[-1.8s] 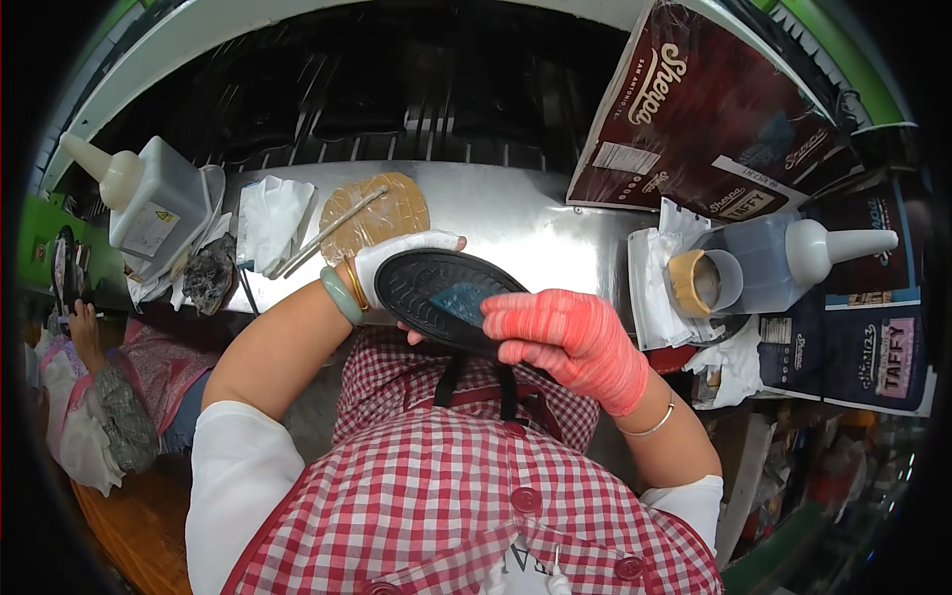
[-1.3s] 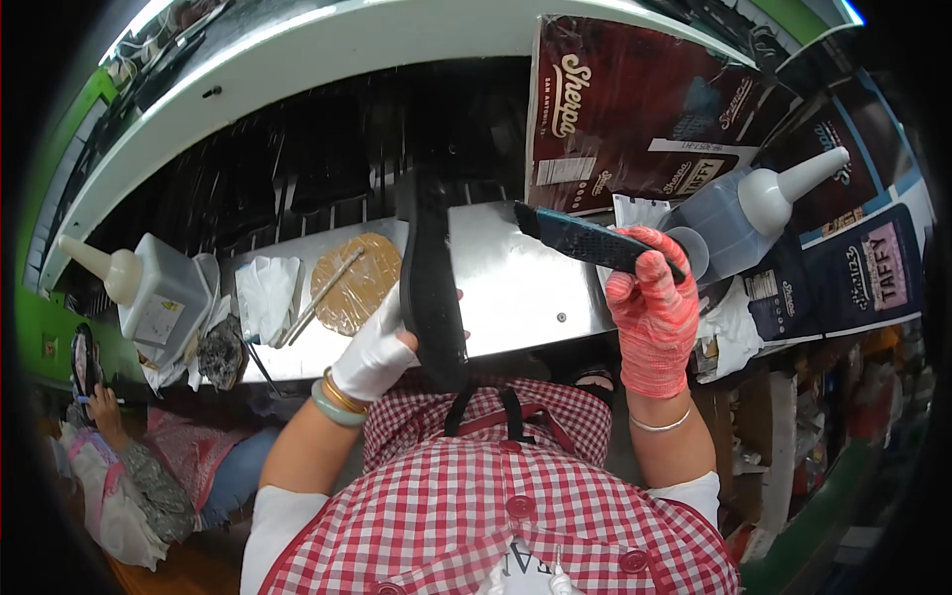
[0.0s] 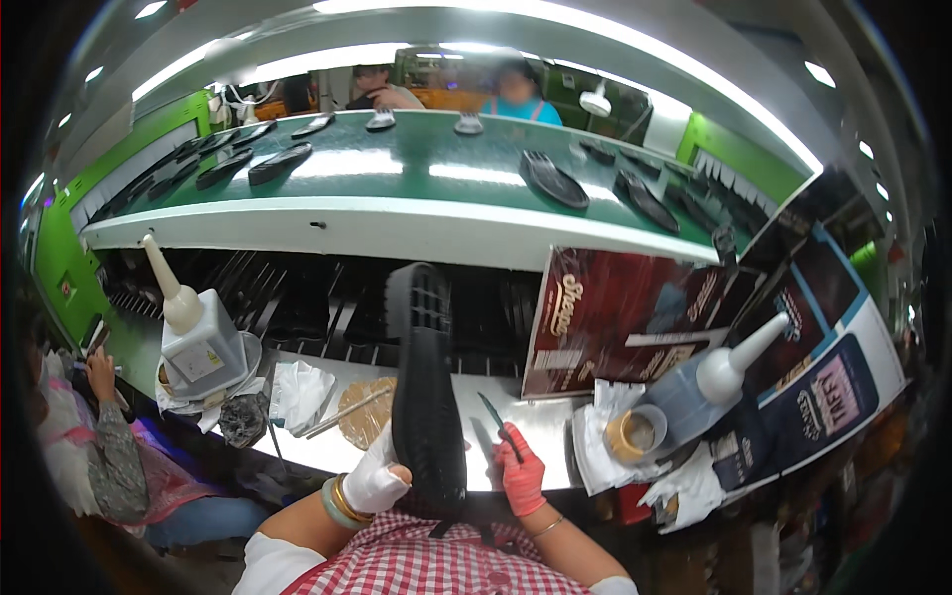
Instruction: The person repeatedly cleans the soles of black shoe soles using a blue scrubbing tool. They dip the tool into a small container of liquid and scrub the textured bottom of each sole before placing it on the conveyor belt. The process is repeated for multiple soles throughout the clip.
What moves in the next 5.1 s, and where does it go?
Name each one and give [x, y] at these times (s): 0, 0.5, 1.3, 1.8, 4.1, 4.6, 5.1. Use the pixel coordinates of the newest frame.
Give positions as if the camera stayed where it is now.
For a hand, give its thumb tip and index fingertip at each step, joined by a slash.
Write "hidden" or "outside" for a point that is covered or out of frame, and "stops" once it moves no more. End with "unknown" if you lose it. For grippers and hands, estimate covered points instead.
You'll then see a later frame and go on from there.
black shoe sole: [427, 390] [456, 167] stops
left hand: [401, 469]/[440, 402] [505, 334]/[520, 332] [550, 517]/[559, 503] [545, 521]/[559, 506] unknown
right hand: [502, 448]/[506, 428] [486, 451]/[483, 438] [486, 443]/[483, 436] [472, 447]/[478, 437] [481, 455]/[474, 434] [490, 450]/[483, 434] [493, 452]/[484, 435]

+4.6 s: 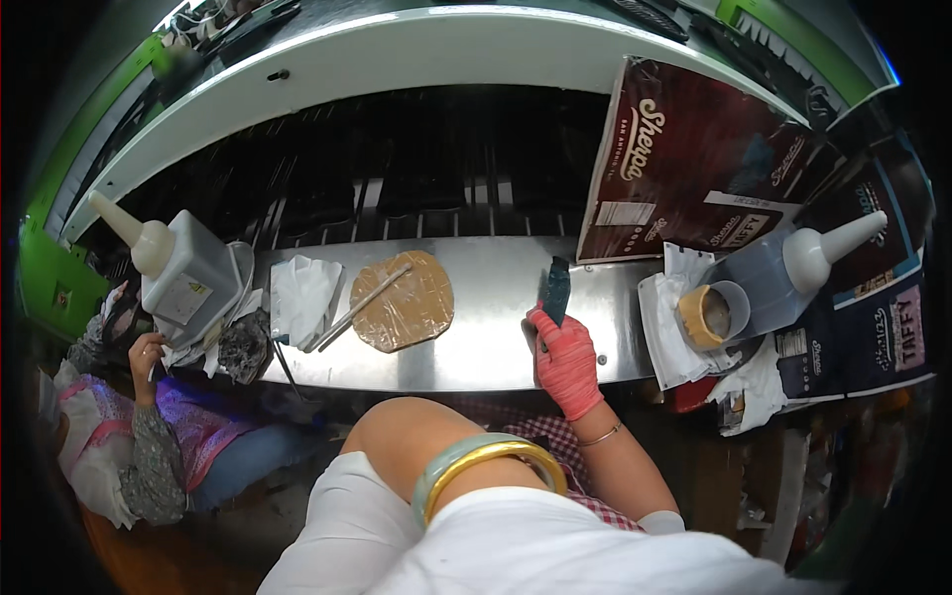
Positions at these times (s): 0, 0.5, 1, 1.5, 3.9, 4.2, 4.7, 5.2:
black shoe sole: [250, 35] [250, 35] [250, 35] [250, 35] [282, 13] [284, 23] [387, 123] [516, 329]
blue scrubbing brush: [555, 295] [557, 298] [553, 299] [549, 297] [555, 298] [550, 295] [596, 315] [744, 329]
right hand: [544, 336]/[535, 317] [548, 339]/[536, 317] [541, 342]/[533, 317] [536, 337]/[533, 319] [539, 340]/[535, 325] [538, 342]/[531, 318] [573, 364]/[578, 329] [762, 325]/[755, 319]

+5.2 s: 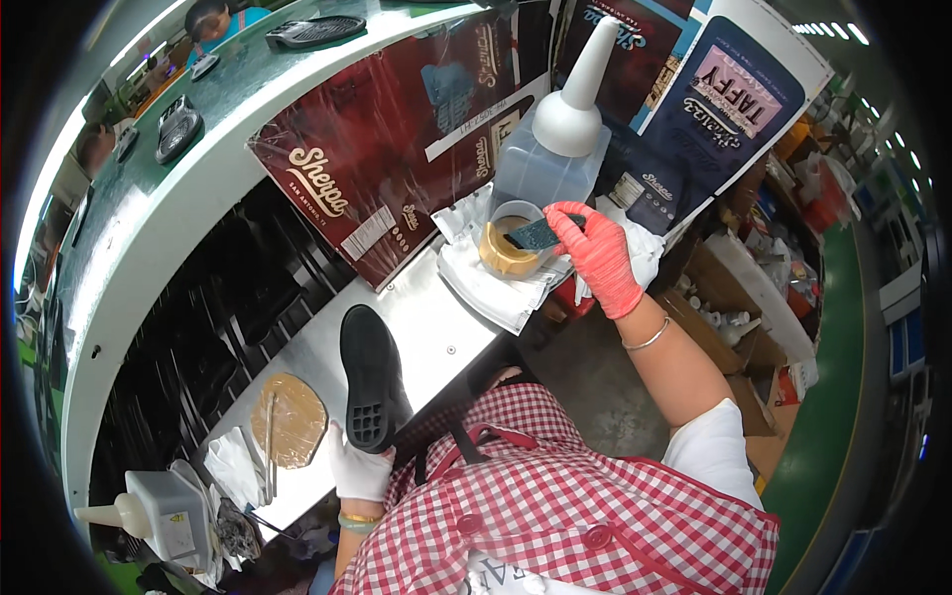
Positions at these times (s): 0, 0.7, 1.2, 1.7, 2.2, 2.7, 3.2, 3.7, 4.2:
black shoe sole: [370, 378] [376, 369] [361, 379] [352, 378] [332, 376] [342, 391] [378, 433] [390, 456] [389, 458]
blue scrubbing brush: [541, 234] [539, 234] [434, 345] [394, 380] [393, 411] [387, 440] [359, 467] [348, 477] [407, 447]
left hand: [346, 427]/[364, 410] [360, 413]/[377, 381] [321, 418]/[372, 379] [308, 423]/[361, 378] [302, 410]/[343, 366] [299, 415]/[349, 372] [314, 411]/[385, 393] [322, 406]/[406, 418] [324, 407]/[403, 427]
right hand: [554, 218]/[549, 214] [555, 214]/[548, 214] [464, 296]/[449, 305] [406, 348]/[398, 353] [403, 384]/[395, 388] [394, 418]/[386, 419] [342, 438]/[350, 443] [334, 458]/[341, 458] [407, 414]/[407, 416]

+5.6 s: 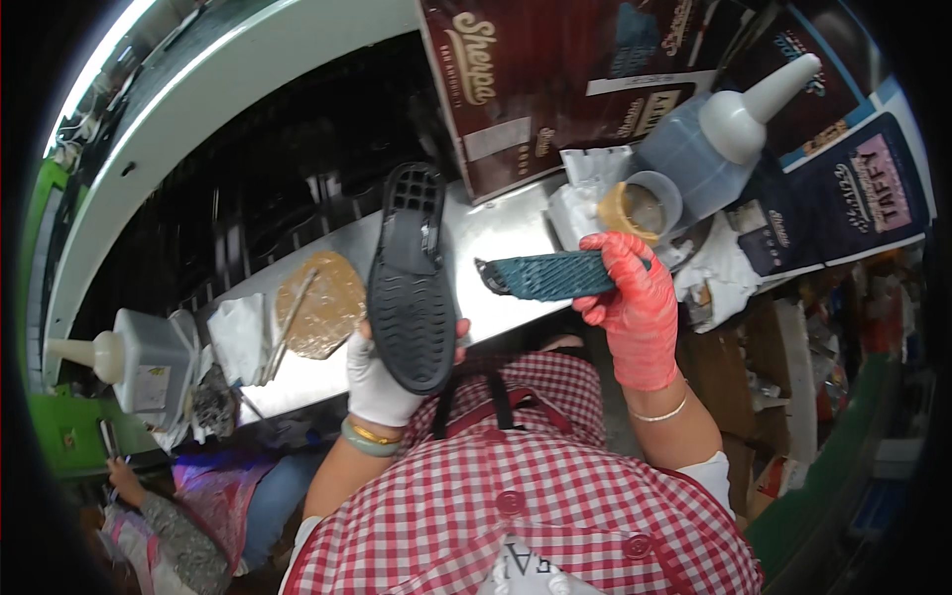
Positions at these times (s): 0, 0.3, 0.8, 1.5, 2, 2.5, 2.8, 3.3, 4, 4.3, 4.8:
black shoe sole: [412, 278] [392, 282] [405, 287] [411, 288] [408, 293] [417, 311] [411, 340] [376, 338] [392, 328] stops
blue scrubbing brush: [558, 274] [450, 305] [453, 278] [454, 298] [441, 349] [414, 377] [377, 369] [359, 337] [407, 315] [448, 314] [480, 296]
left hand: [359, 324]/[422, 291] [357, 349]/[404, 292] [377, 377]/[427, 300] [376, 368]/[429, 305] [355, 335]/[420, 300] [363, 332]/[411, 304] [360, 320]/[414, 325] [360, 314]/[391, 328] [350, 289]/[385, 326] [345, 288]/[372, 318] [332, 299]/[380, 323]
right hand: [617, 242]/[592, 241] [493, 279]/[468, 271] [494, 255]/[472, 249] [486, 266]/[466, 268] [465, 321]/[449, 325] [428, 357]/[417, 352] [381, 344]/[380, 347] [361, 314]/[363, 318] [412, 292]/[411, 300] [459, 290]/[454, 297] [500, 277]/[487, 273]

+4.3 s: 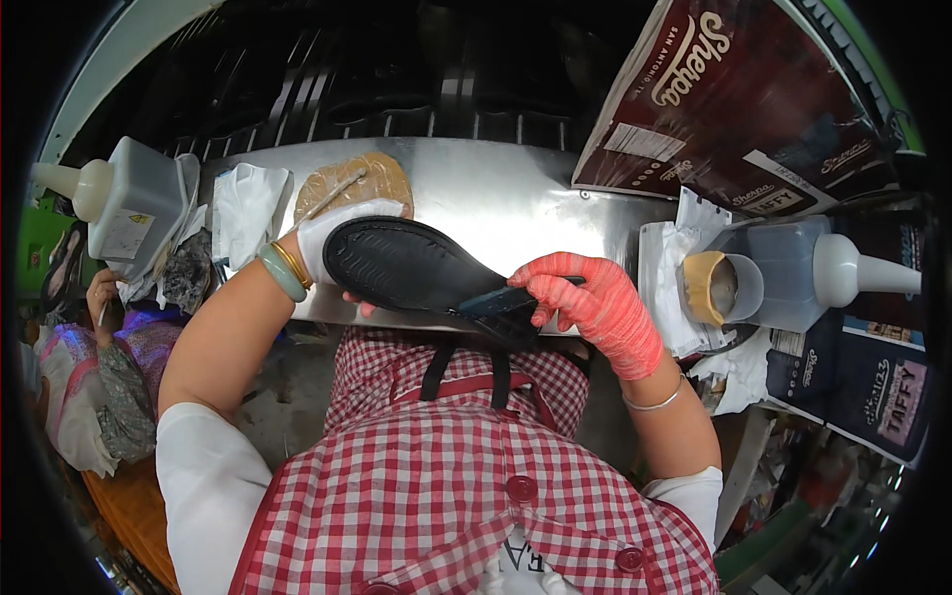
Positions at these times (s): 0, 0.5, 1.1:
black shoe sole: [431, 277] [433, 282] [436, 231]
blue scrubbing brush: [509, 299] [563, 307] [530, 244]
left hand: [394, 208]/[410, 254] [377, 216]/[419, 265] [351, 230]/[429, 229]
right hand: [536, 282]/[521, 282] [599, 300]/[580, 285] [568, 282]/[569, 245]

